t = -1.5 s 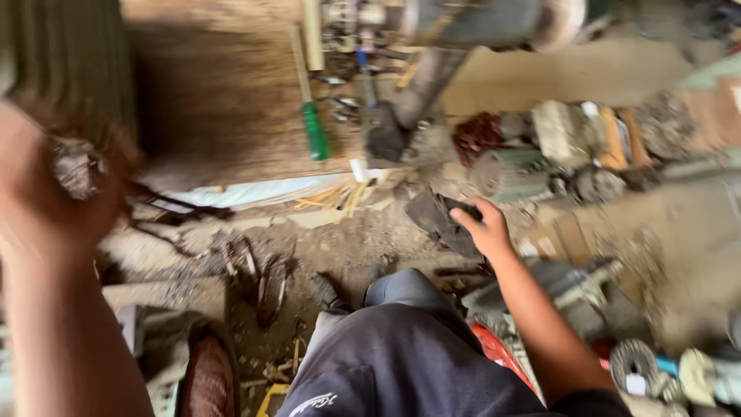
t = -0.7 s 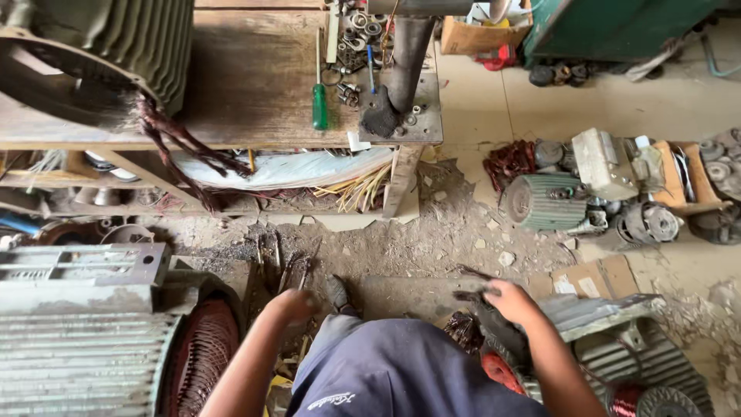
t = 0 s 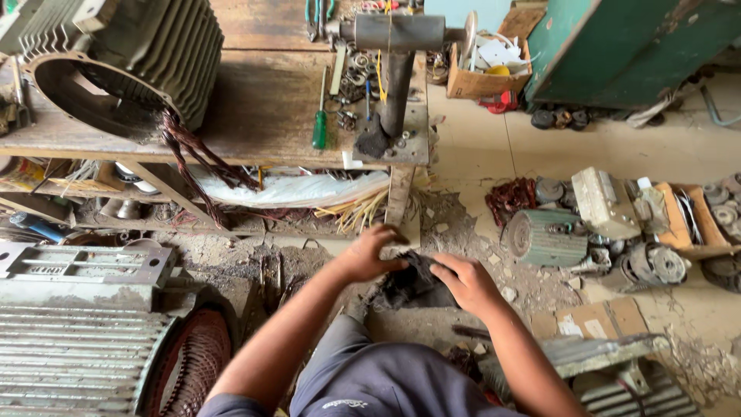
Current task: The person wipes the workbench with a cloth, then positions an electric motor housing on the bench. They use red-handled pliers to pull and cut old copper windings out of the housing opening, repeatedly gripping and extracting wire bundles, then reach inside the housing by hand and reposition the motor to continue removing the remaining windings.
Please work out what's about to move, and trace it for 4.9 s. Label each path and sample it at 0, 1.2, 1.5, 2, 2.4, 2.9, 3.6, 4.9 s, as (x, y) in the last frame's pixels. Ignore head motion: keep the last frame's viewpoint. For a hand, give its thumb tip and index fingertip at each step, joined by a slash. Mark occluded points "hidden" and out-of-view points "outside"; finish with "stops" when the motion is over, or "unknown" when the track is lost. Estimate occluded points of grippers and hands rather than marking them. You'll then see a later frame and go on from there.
dark cloth rag: (415, 281) (469, 216) (505, 146) (538, 79) (506, 14) outside outside outside
left hand: (405, 266)/(408, 241) (322, 126)/(303, 93) (407, 196)/(384, 198) (529, 103)/(516, 78) (495, 31)/(489, 30) outside outside outside
right hand: (435, 269)/(436, 258) (480, 220)/(485, 218) (510, 164)/(506, 164) (530, 83)/(525, 85) (524, 29)/(521, 26) (460, 8)/(449, 4) outside outside

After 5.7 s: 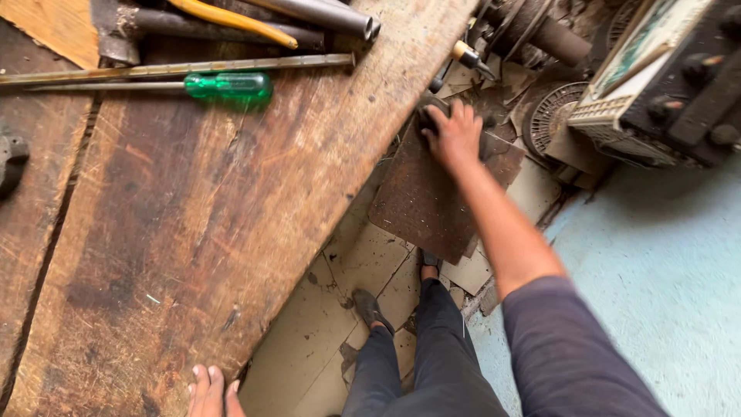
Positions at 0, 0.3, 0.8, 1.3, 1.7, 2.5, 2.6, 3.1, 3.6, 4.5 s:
dark cloth rag: (438, 118) (377, 274) (425, 271) (444, 181) (388, 288) (254, 225) (140, 20) outside stops
left hand: (233, 378)/(212, 364) (238, 368)/(210, 352) (234, 377)/(214, 362) (234, 378)/(215, 364) (239, 374)/(218, 358) (272, 392)/(229, 382) (274, 405)/(231, 396) outside outside outside
right hand: (426, 135)/(427, 111) (386, 280)/(368, 275) (431, 277)/(412, 258) (445, 160)/(439, 144) (403, 266)/(393, 255) (335, 224)/(285, 211) outside (56, 254)/(11, 214) outside outside

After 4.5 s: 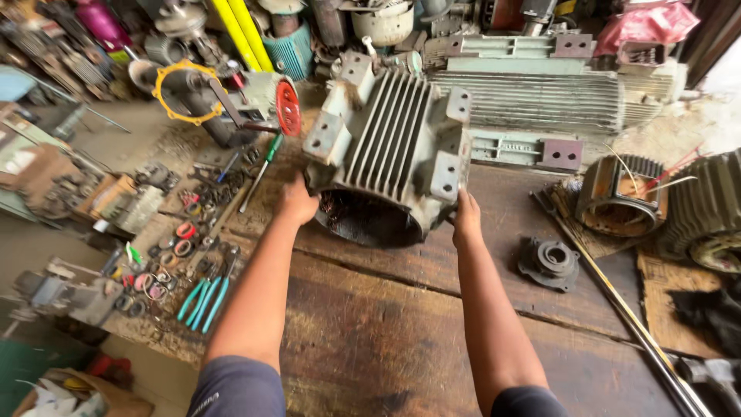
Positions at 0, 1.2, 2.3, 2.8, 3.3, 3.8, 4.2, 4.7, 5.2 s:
grey-green finned motor housing: (388, 151) (439, 266) (463, 287) (540, 300) (524, 335) (488, 329) (467, 309) (452, 285) (462, 287)
left hand: (325, 192)/(298, 161) (361, 346)/(345, 293) (406, 274)/(386, 209) (411, 215)/(407, 210) (475, 170)/(474, 192) (454, 191)/(459, 197) (368, 157)/(380, 161) (361, 403)/(363, 412) outside
right hand: (460, 176)/(450, 175) (572, 299)/(553, 305) (643, 347)/(618, 315) (706, 379)/(729, 382) (664, 386)/(716, 393) (590, 382)/(650, 385) (556, 352)/(631, 362) (563, 332)/(615, 334) (601, 319)/(608, 316)

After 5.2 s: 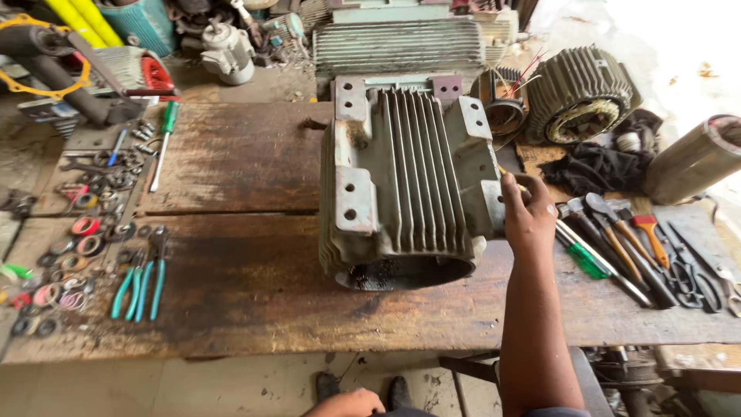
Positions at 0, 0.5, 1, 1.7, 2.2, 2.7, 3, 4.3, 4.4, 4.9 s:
grey-green finned motor housing: (405, 185) (393, 185) (392, 184) (347, 181) (332, 192) (332, 192) (319, 193) (318, 204) (313, 206) (322, 208)
left hand: outside outside (379, 395)/(378, 391) (283, 192)/(274, 180) (272, 194)/(269, 197) (258, 191)/(254, 193) (228, 195)/(230, 185) (257, 230)/(249, 235) (255, 230)/(247, 234) (270, 340)/(271, 338)
right hand: (507, 176)/(510, 178) (482, 175)/(490, 178) (474, 177)/(485, 184) (359, 191)/(393, 178) (345, 179)/(376, 173) (301, 174)/(332, 162) (235, 197)/(247, 178) unknown

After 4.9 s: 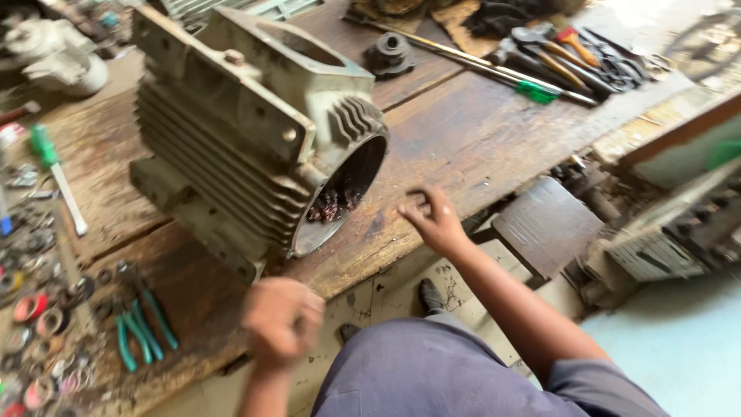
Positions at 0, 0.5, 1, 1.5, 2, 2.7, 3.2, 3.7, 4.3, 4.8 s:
red-handled pliers: hidden hidden hidden hidden hidden hidden (242, 320) (288, 400) (387, 262) (398, 250)
left hand: (310, 292)/(309, 292) (363, 199)/(421, 182) (343, 234)/(381, 199) (276, 377)/(280, 375) (243, 327)/(258, 324) (257, 290)/(252, 289) (240, 317)/(247, 312) (314, 408)/(321, 407) (425, 321)/(406, 305) (329, 161)/(303, 135)
right hand: (395, 206)/(403, 184) (438, 190)/(450, 154) (408, 247)/(388, 207) (337, 325)/(321, 310) (282, 307)/(246, 281) (300, 287)/(263, 269) (307, 296)/(268, 274) (278, 359)/(255, 326) (383, 289)/(379, 259) (398, 267)/(394, 243)

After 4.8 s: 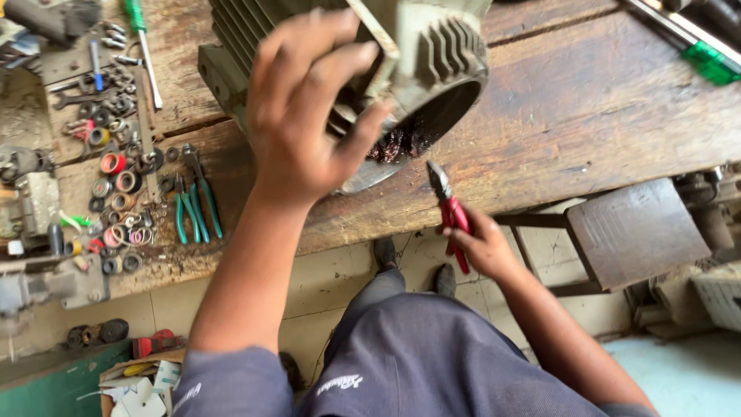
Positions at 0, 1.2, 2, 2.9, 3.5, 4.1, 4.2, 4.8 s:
red-handled pliers: (450, 213) (412, 167) (418, 168) (448, 168) (418, 161) (414, 164) (410, 168) (431, 171)
left hand: (400, 105)/(378, 64) (377, 167)/(390, 179) (384, 174)/(398, 189) (378, 173)/(392, 185) (374, 177)/(391, 196) (379, 178)/(392, 191) stops
right hand: (444, 230)/(448, 203) (422, 171)/(410, 161) (419, 146)/(410, 151) (455, 169)/(440, 165) (428, 148)/(414, 154) (416, 151)/(411, 160) (410, 156)/(407, 164) (433, 170)/(422, 165)

